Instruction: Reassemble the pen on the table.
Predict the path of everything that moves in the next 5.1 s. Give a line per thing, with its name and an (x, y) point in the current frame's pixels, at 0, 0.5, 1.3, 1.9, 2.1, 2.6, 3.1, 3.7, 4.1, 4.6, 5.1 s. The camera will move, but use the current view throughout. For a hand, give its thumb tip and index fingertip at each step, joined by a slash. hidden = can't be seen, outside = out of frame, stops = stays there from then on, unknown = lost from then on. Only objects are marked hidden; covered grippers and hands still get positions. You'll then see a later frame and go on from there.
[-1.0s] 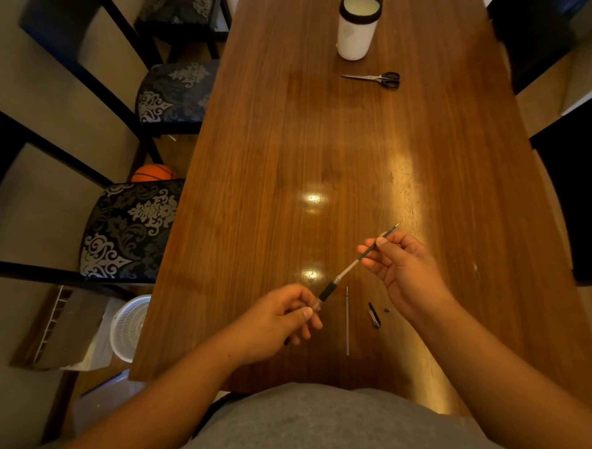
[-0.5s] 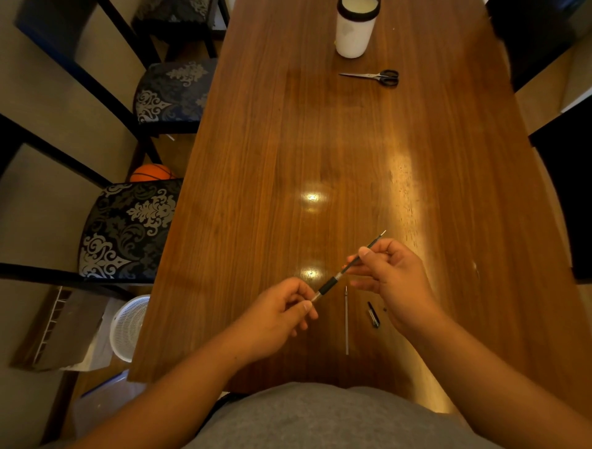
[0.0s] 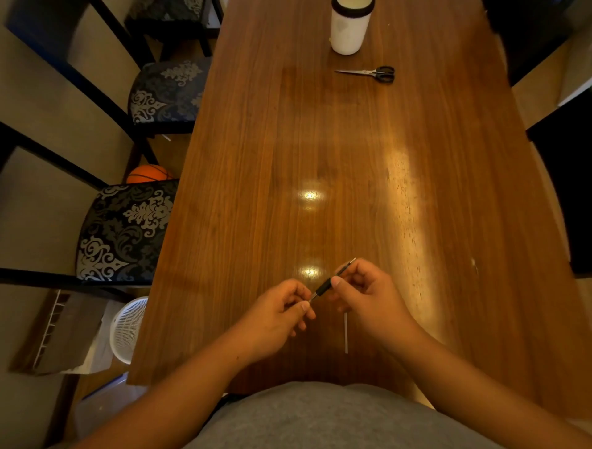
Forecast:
pen barrel with black grip: (312, 298) (313, 305) (315, 314) (313, 308) (313, 308) (315, 307) (322, 303) stops
small metal pen tip cone: hidden hidden hidden (357, 285) (350, 289) (348, 288) (352, 273) (350, 280) stops
left hand: (306, 301)/(317, 300) (306, 310)/(315, 305) (308, 319)/(315, 315) (304, 312)/(313, 308) (306, 311)/(314, 309) (307, 310)/(316, 307) (316, 305)/(328, 301) (321, 312)/(333, 315) stops
right hand: (333, 279)/(333, 280) (390, 303)/(388, 290) (375, 294)/(371, 293) (354, 287)/(352, 286) (349, 291)/(346, 290) (347, 291)/(345, 289) (343, 276)/(346, 281) (349, 277)/(340, 280) (346, 279)/(335, 274) (347, 275)/(336, 272) (345, 275)/(346, 285)

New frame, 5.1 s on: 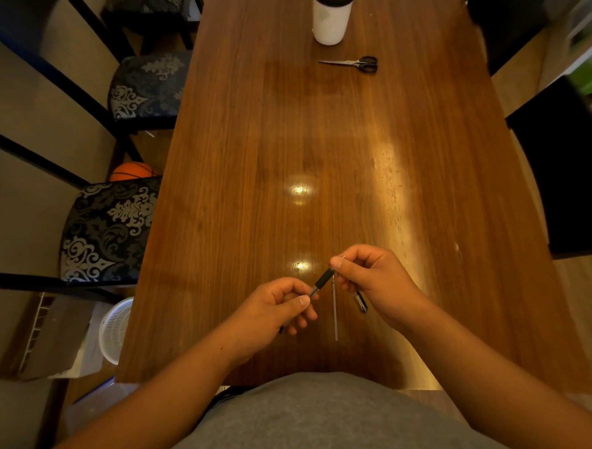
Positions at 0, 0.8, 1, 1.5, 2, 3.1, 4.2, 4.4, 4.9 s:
pen barrel with black grip: (312, 293) (304, 282) (304, 278) (283, 299) (281, 306) (294, 307) (306, 318) (295, 314) (301, 315)
small metal pen tip cone: (338, 264) (321, 273) (318, 275) (310, 279) (309, 286) (324, 289) hidden hidden hidden
clear pen cap with black clip: (361, 302) (361, 302) (361, 302) (361, 302) (357, 294) (333, 287) (329, 293) (308, 287) (317, 291)
left hand: (306, 296)/(319, 297) (302, 288)/(306, 287) (299, 288)/(301, 284) (280, 306)/(286, 307) (279, 312)/(285, 313) (289, 312)/(296, 309) (303, 322)/(307, 322) (295, 318)/(293, 318) (303, 316)/(297, 322)
right hand: (331, 260)/(332, 270) (331, 255)/(337, 272) (328, 251)/(334, 268) (361, 294)/(369, 292) (357, 300)/(359, 301) (333, 286)/(325, 289) (328, 298)/(324, 301) (356, 312)/(361, 287) (377, 339)/(384, 298)

